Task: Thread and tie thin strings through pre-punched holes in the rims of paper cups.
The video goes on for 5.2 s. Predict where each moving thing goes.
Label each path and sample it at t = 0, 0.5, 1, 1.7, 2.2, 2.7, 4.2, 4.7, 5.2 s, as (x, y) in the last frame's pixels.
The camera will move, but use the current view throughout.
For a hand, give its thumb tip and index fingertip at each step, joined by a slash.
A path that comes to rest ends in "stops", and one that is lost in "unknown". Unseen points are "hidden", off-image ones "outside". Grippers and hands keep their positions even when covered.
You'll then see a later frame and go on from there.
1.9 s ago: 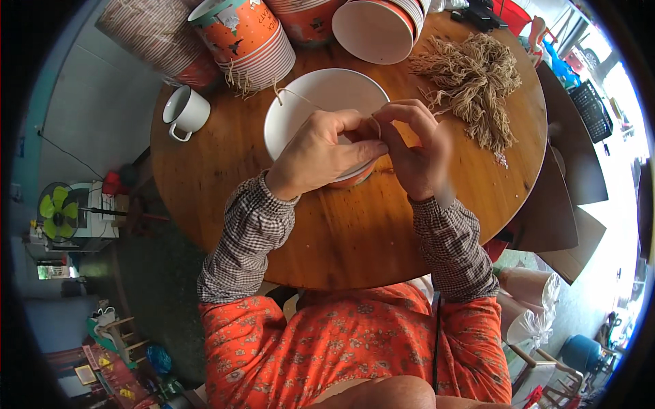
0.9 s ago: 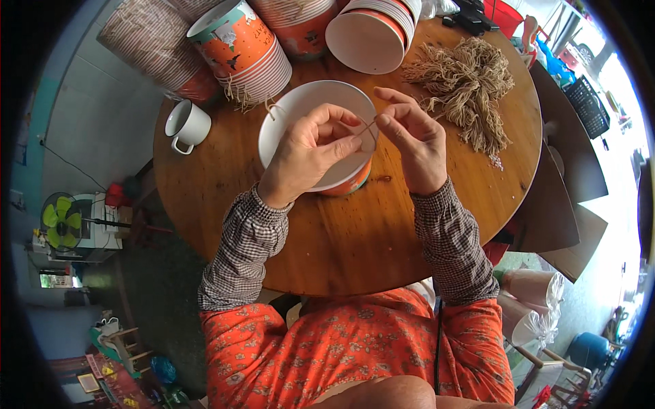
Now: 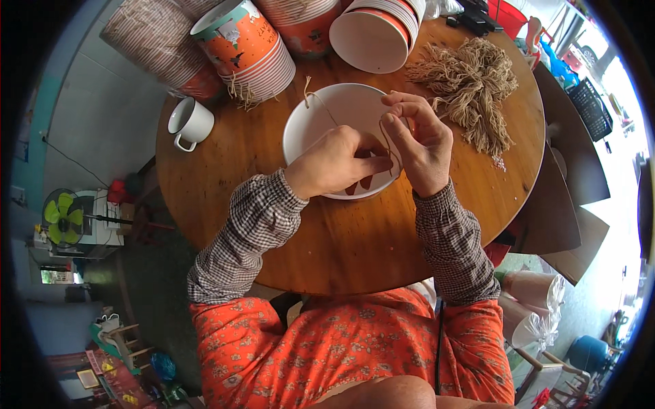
orange paper cup: (343, 138) (344, 139) (320, 134) (328, 134) (329, 134) (326, 133) (325, 138) (335, 133) (341, 125)
thin tan string: (389, 148) (380, 148) (352, 130) (349, 131) (351, 134) (352, 139) (367, 131) (376, 141) (350, 147)
left hand: (387, 164)/(387, 160) (370, 143)/(370, 141) (340, 128)/(351, 127) (347, 138)/(348, 142) (348, 138)/(346, 140) (345, 142)/(347, 137) (353, 132)/(361, 134) (359, 161)/(358, 162) (343, 152)/(341, 144)
right hand: (385, 119)/(388, 117) (387, 119)/(391, 116) (375, 133)/(378, 128) (357, 149)/(359, 132) (359, 148)/(368, 139) (361, 146)/(370, 138) (376, 134)/(381, 129) (389, 122)/(394, 115) (365, 146)/(367, 140)

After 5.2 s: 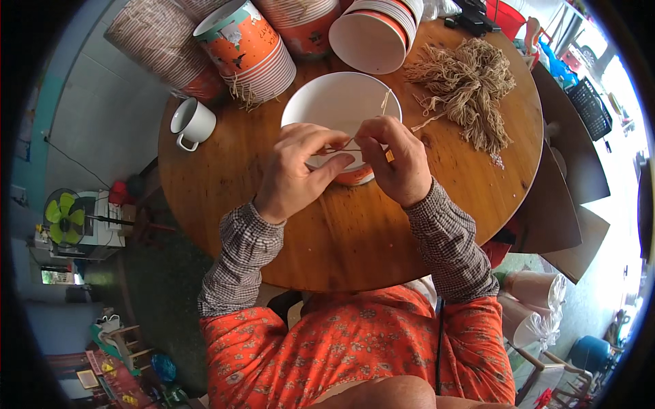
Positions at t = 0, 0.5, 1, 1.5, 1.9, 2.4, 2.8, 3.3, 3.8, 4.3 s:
orange paper cup: (341, 123) (342, 123) (340, 121) (331, 111) (308, 93) (228, 14) (228, 40) (237, 45) stops
thin tan string: (349, 144) (345, 144) (359, 125) (356, 146) (299, 83) (245, 49) hidden hidden hidden hidden
left hand: (342, 149)/(340, 141) (325, 150)/(324, 149) (305, 153)/(304, 156) (313, 148)/(310, 141) (242, 94)/(241, 93) (201, 53)/(200, 52) (219, 79)/(221, 79) (261, 89)/(253, 71) (335, 49)/(324, 34) (347, 61)/(343, 53)
right hand: (363, 143)/(365, 137) (365, 138)/(368, 129) (420, 96)/(424, 91) (393, 126)/(390, 122) (388, 133)/(374, 111) (384, 132)/(372, 117) (376, 135)/(368, 125) (419, 101)/(420, 95) (453, 90)/(455, 87) (430, 103)/(429, 98)

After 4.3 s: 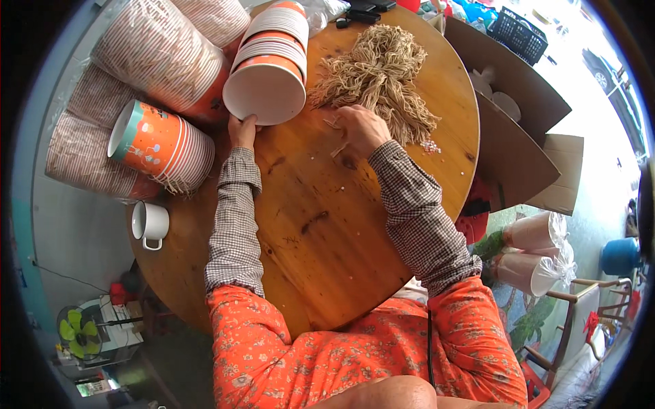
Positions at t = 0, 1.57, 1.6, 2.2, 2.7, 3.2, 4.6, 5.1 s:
orange paper cup: (264, 92) (202, 194) (202, 193) (209, 196) stops
thin tan string: hidden (334, 125) (335, 125) (331, 126) (285, 167) (265, 228) (253, 198) (249, 207)
left hand: (254, 112)/(248, 105) (218, 224)/(208, 211) (219, 225)/(210, 212) (233, 237)/(221, 221) (249, 224)/(274, 219) (258, 236)/(262, 238) (238, 220)/(226, 208) (233, 225)/(225, 223)
right hand: (340, 121)/(338, 115) (337, 122)/(338, 117) (339, 122)/(341, 118) (331, 127)/(334, 128) (270, 207)/(271, 205) (263, 222)/(261, 213) (258, 203)/(262, 201) (255, 208)/(253, 202)

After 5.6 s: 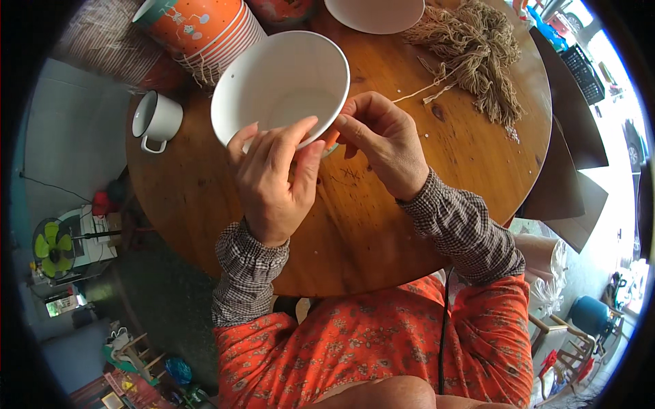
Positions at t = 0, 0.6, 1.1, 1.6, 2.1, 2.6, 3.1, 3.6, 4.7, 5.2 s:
orange paper cup: (281, 92) (257, 117) (272, 110) (280, 80) (287, 78) (305, 73) (322, 80) (328, 66) (299, 96) (306, 91)
thin tan string: (401, 99) (333, 126) (403, 103) (412, 109) (360, 103) (372, 100) (395, 100) (382, 101) (369, 93) (378, 88)
left hand: (311, 136)/(312, 119) (300, 119)/(301, 117) (331, 149)/(334, 142) (332, 125)/(331, 119) (356, 123)/(355, 122) (360, 86)/(359, 82) (385, 112)/(386, 102) (373, 103)/(372, 96) (364, 97)/(360, 87) (366, 106)/(358, 99)
right hand: (338, 119)/(339, 115) (330, 133)/(328, 117) (344, 135)/(341, 130) (359, 130)/(369, 123) (357, 99)/(357, 99) (384, 110)/(384, 109) (389, 95)/(381, 86) (393, 97)/(386, 97) (375, 100)/(372, 93) (390, 86)/(388, 79)

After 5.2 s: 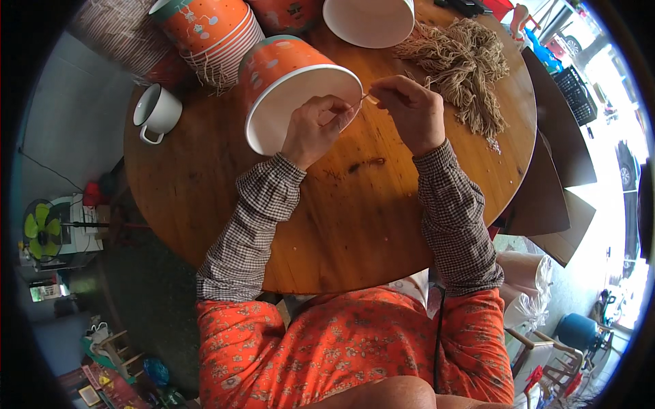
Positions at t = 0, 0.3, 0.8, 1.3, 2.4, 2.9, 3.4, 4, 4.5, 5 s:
orange paper cup: (298, 95) (297, 96) (294, 97) (296, 96) (293, 98) (300, 95) (294, 98) (293, 99) (288, 101) (279, 96)
thin tan string: (364, 96) (363, 101) (360, 103) (353, 105) (353, 104) (358, 106) (360, 103) (360, 99) (377, 101) (389, 109)
left hand: (352, 112)/(346, 106) (347, 105)/(353, 103) (355, 109)/(363, 109) (347, 107)/(349, 106) (340, 102)/(350, 102) (345, 105)/(351, 102) (345, 106)/(343, 108) (360, 110)/(358, 102) (364, 108)/(367, 101) (338, 122)/(343, 115)
right hand: (375, 94)/(374, 87) (370, 98)/(375, 92) (360, 103)/(357, 98) (360, 109)/(361, 104) (360, 105)/(360, 98) (365, 106)/(367, 101) (371, 98)/(376, 98) (366, 103)/(369, 93) (383, 103)/(380, 87) (443, 94)/(446, 86)

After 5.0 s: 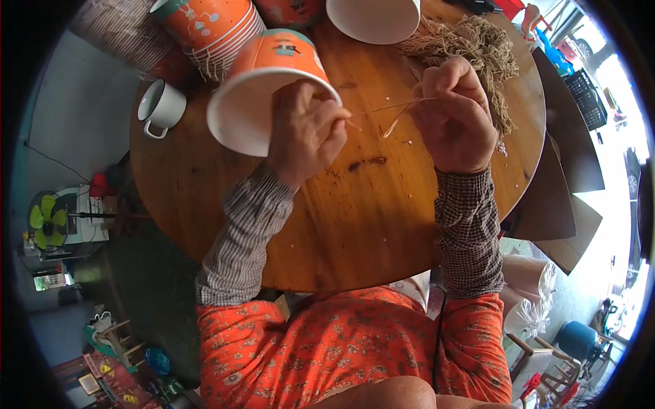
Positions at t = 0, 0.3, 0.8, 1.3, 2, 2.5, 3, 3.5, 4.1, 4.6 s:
orange paper cup: (272, 94) (285, 75) (331, 75) (303, 82) (302, 126) (302, 126) (302, 126) (295, 122) (308, 101) (309, 104)
thin tan string: (387, 106) (381, 105) (417, 106) (350, 88) (321, 154) (381, 118) (364, 97) (391, 129) (346, 93) (346, 96)
left hand: (336, 119)/(340, 112) (302, 113)/(304, 108) (337, 114)/(350, 107) (233, 120)/(238, 128) (269, 111)/(286, 96) (372, 110)/(364, 116) (357, 97)/(345, 97) (379, 114)/(343, 104) (310, 145)/(306, 117) (313, 151)/(312, 122)
right hand: (442, 91)/(446, 82) (461, 106)/(463, 99) (510, 100)/(508, 101) (437, 65)/(443, 67) (419, 99)/(409, 96) (417, 108)/(406, 101) (373, 101)/(366, 94) (399, 69)/(393, 70) (361, 96)/(359, 88) (358, 101)/(358, 99)

